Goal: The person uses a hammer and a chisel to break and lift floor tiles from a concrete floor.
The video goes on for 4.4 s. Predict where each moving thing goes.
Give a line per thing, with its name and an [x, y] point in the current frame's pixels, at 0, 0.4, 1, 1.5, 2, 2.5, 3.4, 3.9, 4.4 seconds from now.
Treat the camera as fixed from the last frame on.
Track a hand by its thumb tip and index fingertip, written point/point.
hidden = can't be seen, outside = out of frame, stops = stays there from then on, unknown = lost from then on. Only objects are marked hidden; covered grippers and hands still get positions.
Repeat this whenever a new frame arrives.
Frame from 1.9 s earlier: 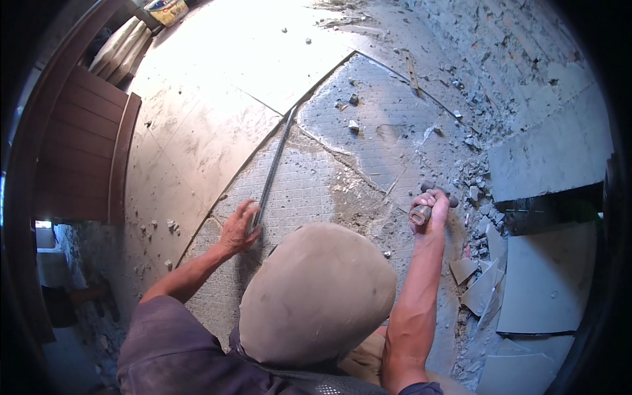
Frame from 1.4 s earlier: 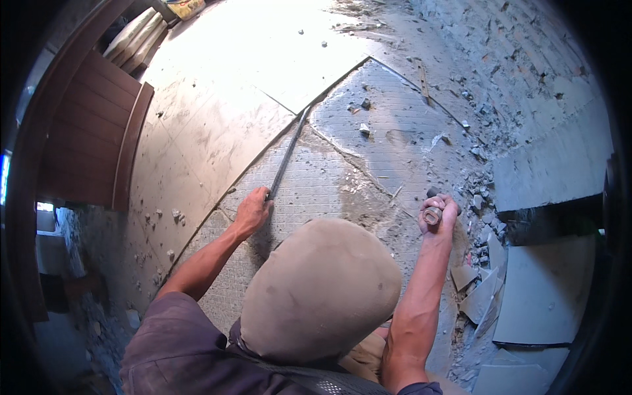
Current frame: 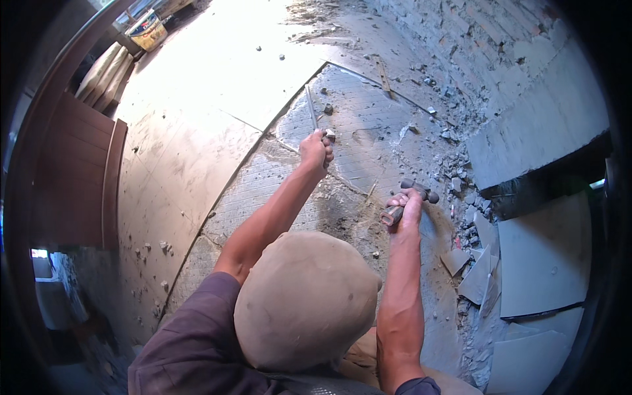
long steel chisel: [316, 123] [332, 129] [353, 116] stops
ball-peen hammer: [407, 201] [407, 202] [435, 209] [430, 191] [437, 190] [441, 186] [414, 189] [406, 181] [421, 186]
left hand: [321, 129]/[328, 133] [339, 136]/[348, 138] [370, 119]/[376, 124] [374, 120]/[380, 124] [376, 121]/[384, 125] [375, 122]/[382, 125] [374, 123]/[381, 127] stops
right hand: [406, 188]/[407, 195] [405, 188]/[406, 195] [435, 195]/[432, 205] [425, 174]/[424, 184] [436, 172]/[433, 185] [434, 170]/[436, 182] [411, 175]/[414, 187] [399, 169]/[406, 180] [421, 171]/[422, 180]

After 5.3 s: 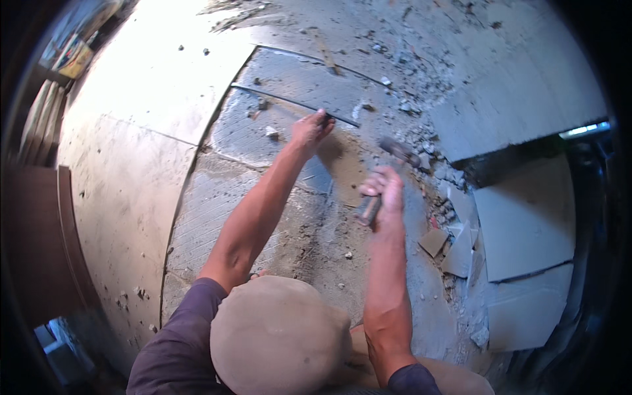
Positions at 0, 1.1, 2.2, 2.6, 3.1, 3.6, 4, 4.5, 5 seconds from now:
ball-peen hammer: [387, 181] [373, 169] [437, 181] [371, 174] [413, 180] [413, 182] [362, 179] [375, 189] [372, 189]
right hand: [383, 164]/[389, 178] [369, 158]/[377, 169] [432, 164]/[436, 176] [364, 162]/[374, 172] [411, 161]/[412, 172] [409, 164]/[414, 178] [352, 163]/[362, 175] [367, 177]/[374, 186] [362, 178]/[370, 187]

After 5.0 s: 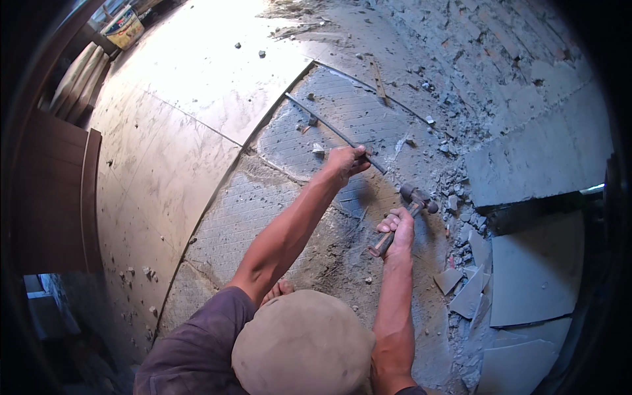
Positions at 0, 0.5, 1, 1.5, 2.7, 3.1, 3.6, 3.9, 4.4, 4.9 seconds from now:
ball-peen hammer: [402, 222] [441, 221] [405, 207] [397, 208] [400, 210] [402, 220] [403, 223] [408, 220] [428, 215] [425, 204]
left hand: [363, 146]/[367, 152] [371, 141]/[375, 146] [371, 141]/[373, 145] [371, 142]/[373, 146] [367, 139]/[370, 143] [361, 141]/[366, 145] [360, 143]/[365, 147] [361, 143]/[365, 148] [375, 134]/[376, 139] [373, 133]/[373, 139]
right hand: [395, 210]/[401, 220] [438, 205]/[437, 215] [402, 196]/[406, 208] [393, 196]/[399, 208] [393, 196]/[399, 208] [397, 206]/[401, 217] [397, 209]/[401, 219] [404, 206]/[408, 216] [423, 201]/[425, 212] [420, 186]/[424, 198]

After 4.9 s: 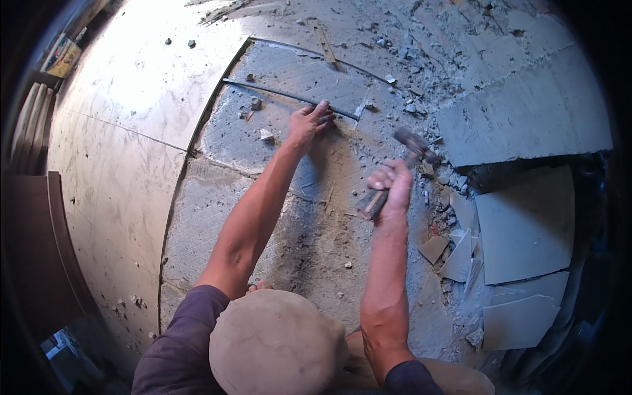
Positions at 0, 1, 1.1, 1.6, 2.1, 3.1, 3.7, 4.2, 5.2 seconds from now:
long steel chisel: [292, 97] [288, 96] [290, 96] [288, 98] [288, 100] [280, 108] [278, 95] [278, 105] [256, 113]
ball-peen hammer: [397, 177] [383, 176] [407, 176] [380, 176] [369, 176] [371, 191] stops
left hand: [326, 102]/[329, 108] [324, 102]/[328, 108] [326, 102]/[330, 108] [326, 102]/[327, 109] [325, 103]/[329, 108] [313, 113]/[319, 118] [310, 92]/[318, 97] [307, 112]/[313, 117] [272, 112]/[275, 117]
right hand: [389, 157]/[395, 170] [382, 161]/[391, 171] [403, 159]/[409, 171] [375, 159]/[385, 171] [361, 163]/[371, 173] [363, 179]/[373, 188] [365, 173]/[374, 183] [364, 177]/[373, 187] [362, 177]/[367, 185]

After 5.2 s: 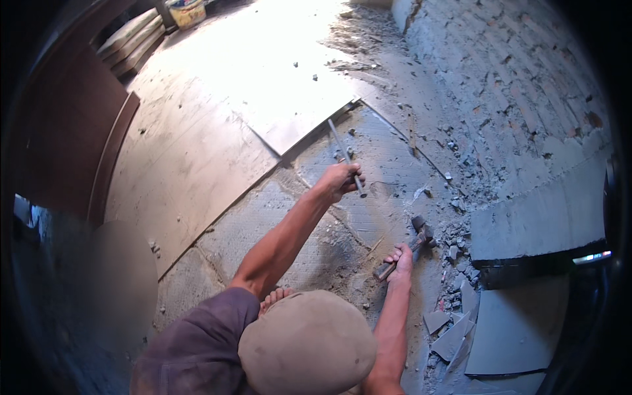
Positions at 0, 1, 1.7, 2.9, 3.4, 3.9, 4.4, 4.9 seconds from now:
long steel chisel: [347, 157] [304, 189] stops
large cream tile piece: [292, 109] [292, 109] [287, 106] [531, 336] [505, 331] [501, 335] [502, 319] [502, 319]
left hand: [357, 162]/[357, 167] [268, 230]/[262, 216] [265, 231]/[258, 213] unknown
right hand: [399, 239]/[401, 247] [423, 216]/[431, 222] [314, 116]/[323, 121] [544, 334]/[548, 330] [519, 350]/[522, 347] [528, 343]/[532, 340] [421, 145]/[422, 148] [354, 91]/[357, 101]

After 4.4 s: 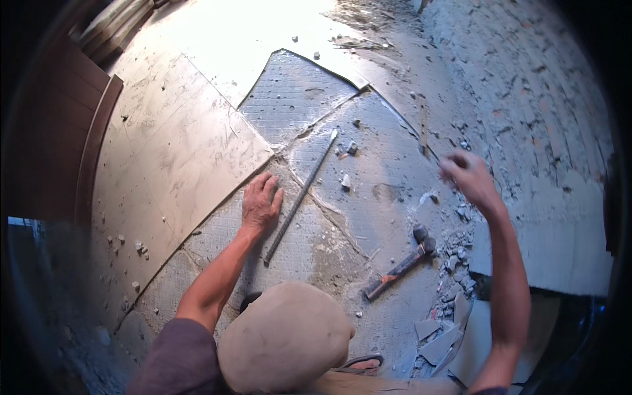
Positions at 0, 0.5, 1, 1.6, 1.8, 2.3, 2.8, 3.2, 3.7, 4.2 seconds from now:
long steel chisel: [301, 196] [301, 196] [301, 196] [301, 196] [301, 196] [301, 196] [301, 196] [301, 196] [301, 196] [336, 105]
ball-peen hammer: [403, 267] [403, 267] [403, 267] [403, 267] [403, 267] [403, 267] [403, 267] [403, 267] [408, 266] [471, 249]
narrow cream tile strip: [326, 59] [326, 56] [319, 33] [528, 211] [539, 377] [502, 371] [498, 352] [484, 340] hidden hidden
left hand: [283, 192]/[278, 179] [287, 197]/[281, 180] [287, 198]/[280, 182] [280, 187]/[277, 173] [276, 181]/[272, 165] [265, 177]/[262, 162] [253, 179]/[251, 163] [274, 191]/[295, 181] [294, 201]/[308, 202] [342, 110]/[351, 106]
right hand: [447, 163]/[447, 164] [372, 78]/[374, 89] [379, 40]/[382, 44] [567, 120]/[569, 121] unknown

